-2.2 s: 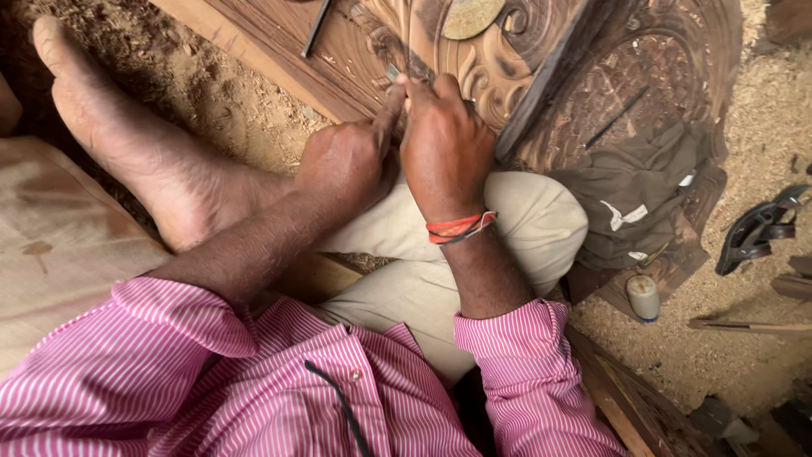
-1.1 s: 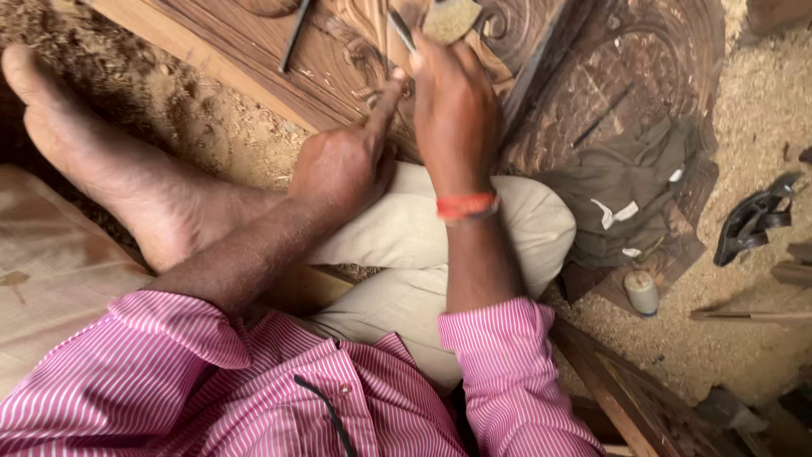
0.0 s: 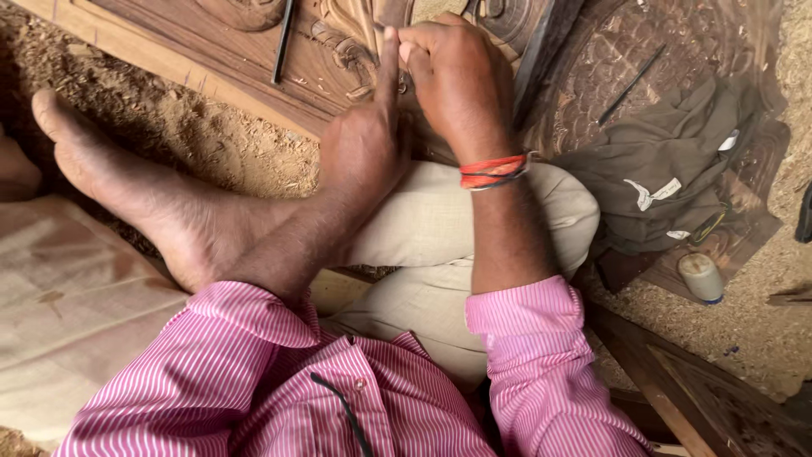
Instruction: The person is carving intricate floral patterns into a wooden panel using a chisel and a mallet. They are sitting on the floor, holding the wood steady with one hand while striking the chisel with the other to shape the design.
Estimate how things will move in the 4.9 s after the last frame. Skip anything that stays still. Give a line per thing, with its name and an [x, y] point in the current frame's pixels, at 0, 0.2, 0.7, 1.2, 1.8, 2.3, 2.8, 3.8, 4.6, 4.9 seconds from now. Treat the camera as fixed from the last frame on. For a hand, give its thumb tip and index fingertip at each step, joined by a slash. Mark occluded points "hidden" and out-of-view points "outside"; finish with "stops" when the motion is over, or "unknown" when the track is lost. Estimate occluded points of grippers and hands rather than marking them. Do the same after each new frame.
flat steel carving chisel: [381, 28] [384, 76] [390, 39] [401, 34] [402, 6] [395, 37] outside outside outside outside
thin black chisel with white band: [283, 41] [283, 41] [283, 41] [283, 41] [283, 41] [283, 41] [283, 41] [283, 41] [317, 25] [326, 53]
left hand: [404, 123]/[375, 37] [409, 155]/[385, 72] [406, 119]/[383, 41] [415, 122]/[394, 45] [304, 39]/outside [300, 43]/[289, 3] [299, 43]/[284, 6] [293, 47]/[279, 3] [284, 36]/[272, 5] [310, 56]/[299, 28]
right hand: [404, 44]/[403, 42] [411, 80]/[410, 81] [415, 47]/[417, 52] [423, 41]/[420, 38] [419, 23]/outside [415, 48]/[408, 37] outside [416, 5]/outside [434, 9]/outside outside

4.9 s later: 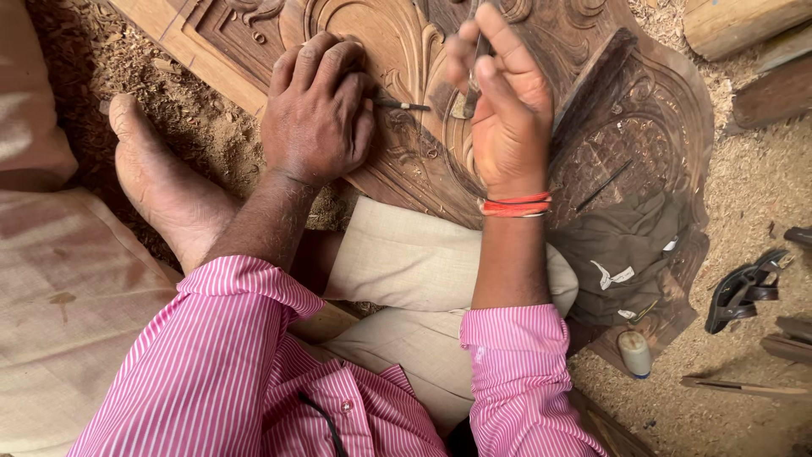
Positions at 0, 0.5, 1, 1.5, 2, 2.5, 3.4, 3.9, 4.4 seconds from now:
flat steel carving chisel: [478, 53] [394, 20] [412, 27] [381, 13] [373, 0] [412, 47] [363, 15] [360, 8] hidden
left hand: [366, 101]/[361, 75] [369, 92]/[355, 79] [370, 92]/[359, 76] [378, 96]/[361, 66] [380, 102]/[362, 75] stops
right hand: [480, 63]/[487, 2] [413, 59]/[405, 28] [447, 51]/[429, 33] [400, 39]/[396, 14] [395, 24]/outside [430, 58]/[431, 51] [397, 37]/[388, 25] [396, 15]/outside unknown

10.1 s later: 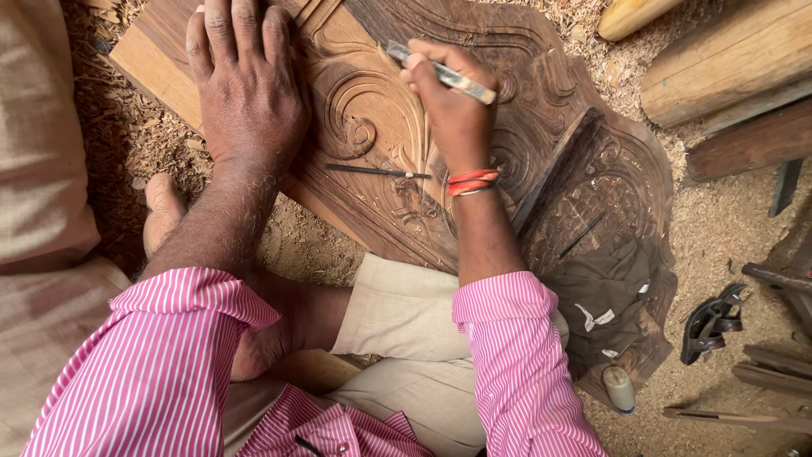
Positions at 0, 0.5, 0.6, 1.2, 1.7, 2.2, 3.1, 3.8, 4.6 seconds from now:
flat steel carving chisel: [438, 72] [407, 69] [393, 77] [431, 101] [489, 80] [480, 83] [521, 111] [525, 99] [528, 118]
left hand: [272, 57]/[267, 16] [274, 55]/[265, 8] [272, 54]/[264, 7] [273, 53]/outside [277, 47]/outside [274, 53]/outside [283, 49]/outside [274, 59]/[263, 7] [273, 55]/outside
right hand: [418, 61]/[416, 47] [398, 53]/[398, 38] [388, 56]/[388, 41] [424, 85]/[424, 71] [466, 70]/[468, 59] [450, 68]/[455, 61] [450, 95]/[456, 93] [460, 77]/[462, 77] [467, 117]/[467, 115]

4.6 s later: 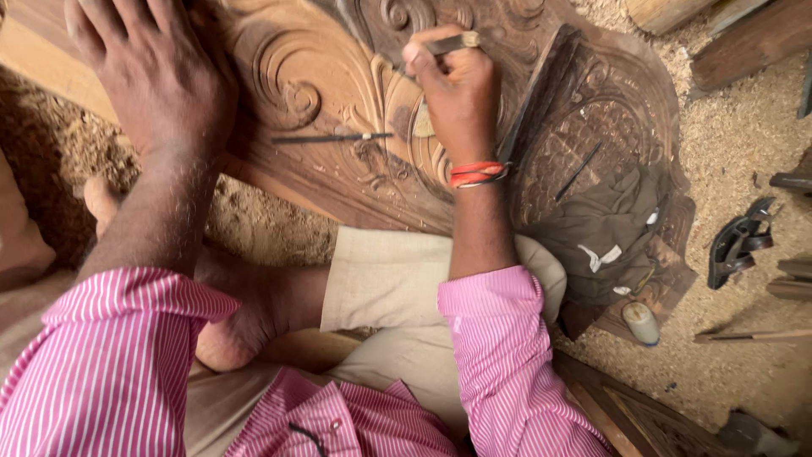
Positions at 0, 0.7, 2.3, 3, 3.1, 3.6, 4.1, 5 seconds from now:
flat steel carving chisel: [444, 46] [450, 82] [476, 104] [500, 97] stops
piece of yellowish sandpaper: [424, 121] [424, 121] [424, 121] [424, 121] [429, 118] [395, 89] [394, 67] [400, 79]
left hand: [168, 33]/outside [174, 33]/outside [172, 43]/[155, 20] [170, 29]/outside [170, 25]/outside [163, 23]/outside unknown
right hand: [411, 58]/[410, 56] [427, 72]/[429, 44] [452, 86]/[444, 76] [443, 113]/[461, 76] [427, 129]/[444, 90] [392, 85]/[409, 71] [393, 63]/[410, 51] [400, 67]/[408, 54]

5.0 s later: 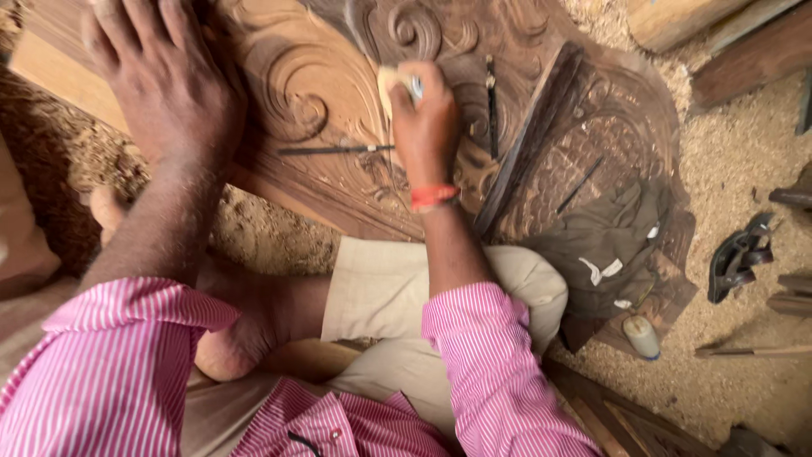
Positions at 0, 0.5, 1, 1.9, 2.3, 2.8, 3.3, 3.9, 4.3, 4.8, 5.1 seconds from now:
piece of yellowish sandpaper: [397, 86] [405, 83] [409, 62] [370, 81] [358, 60] [358, 57] [316, 24] [325, 20] [365, 19] [324, 15] [308, 1]
left hand: [177, 46]/outside [184, 36]/outside [182, 42]/outside [189, 37]/outside [191, 29]/outside [188, 41]/outside [187, 39]/outside [191, 32]/outside [185, 39]/outside stops
right hand: [398, 75]/[406, 62] [405, 73]/[413, 60] [404, 63]/[414, 51] [369, 97]/[370, 63] [363, 82]/[358, 50] [355, 81]/[353, 54] [338, 78]/[315, 45] [339, 79]/[320, 38] [372, 55]/[367, 14] [350, 65]/[334, 23] [338, 59]/[315, 17]

